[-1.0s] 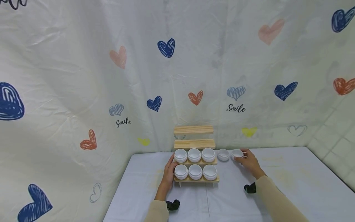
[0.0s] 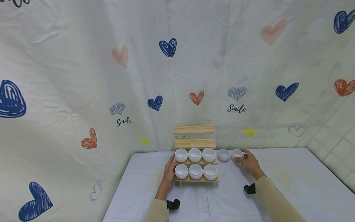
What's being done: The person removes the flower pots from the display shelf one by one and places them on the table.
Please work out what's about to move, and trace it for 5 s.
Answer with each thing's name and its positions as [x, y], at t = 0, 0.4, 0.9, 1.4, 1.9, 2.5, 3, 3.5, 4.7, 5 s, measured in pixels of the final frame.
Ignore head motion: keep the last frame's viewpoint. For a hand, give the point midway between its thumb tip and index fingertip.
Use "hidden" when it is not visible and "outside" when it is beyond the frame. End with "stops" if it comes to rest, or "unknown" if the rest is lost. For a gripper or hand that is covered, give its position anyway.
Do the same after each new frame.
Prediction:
right hand: [243, 155] [243, 155] [243, 155] [243, 154] [245, 154] [250, 157] [234, 150] [220, 151] [213, 153] [213, 154]

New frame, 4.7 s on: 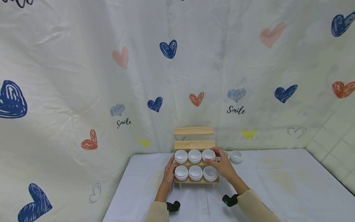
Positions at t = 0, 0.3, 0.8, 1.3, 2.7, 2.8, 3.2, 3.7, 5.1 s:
small white flower pot: [209, 155] [209, 156] [209, 156] [210, 157] [213, 158] [213, 158] [214, 157] [215, 158] [223, 159]
right hand: [213, 154] [213, 155] [213, 155] [214, 156] [218, 156] [218, 157] [218, 156] [219, 156] [226, 157]

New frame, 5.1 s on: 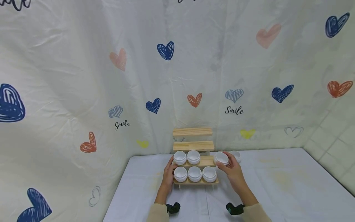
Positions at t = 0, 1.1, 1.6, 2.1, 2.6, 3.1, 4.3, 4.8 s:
small white flower pot: [221, 159] [229, 168] [228, 167] [227, 166] stops
right hand: [225, 157] [233, 168] [231, 166] stops

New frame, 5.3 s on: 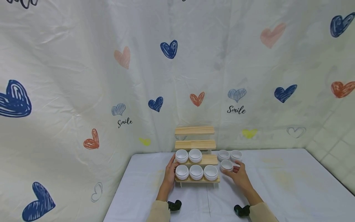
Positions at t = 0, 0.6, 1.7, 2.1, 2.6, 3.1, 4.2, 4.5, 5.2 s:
right hand: [236, 166] [234, 166] [205, 155] [201, 154] stops

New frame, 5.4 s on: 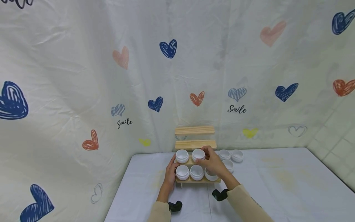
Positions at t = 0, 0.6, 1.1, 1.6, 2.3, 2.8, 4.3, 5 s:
small white flower pot: [199, 156] [200, 155] [203, 155] [206, 155] [209, 155] [211, 155] [219, 161] [228, 164]
right hand: [203, 155] [205, 155] [207, 155] [211, 154] [214, 154] [215, 154] [224, 160] [233, 164]

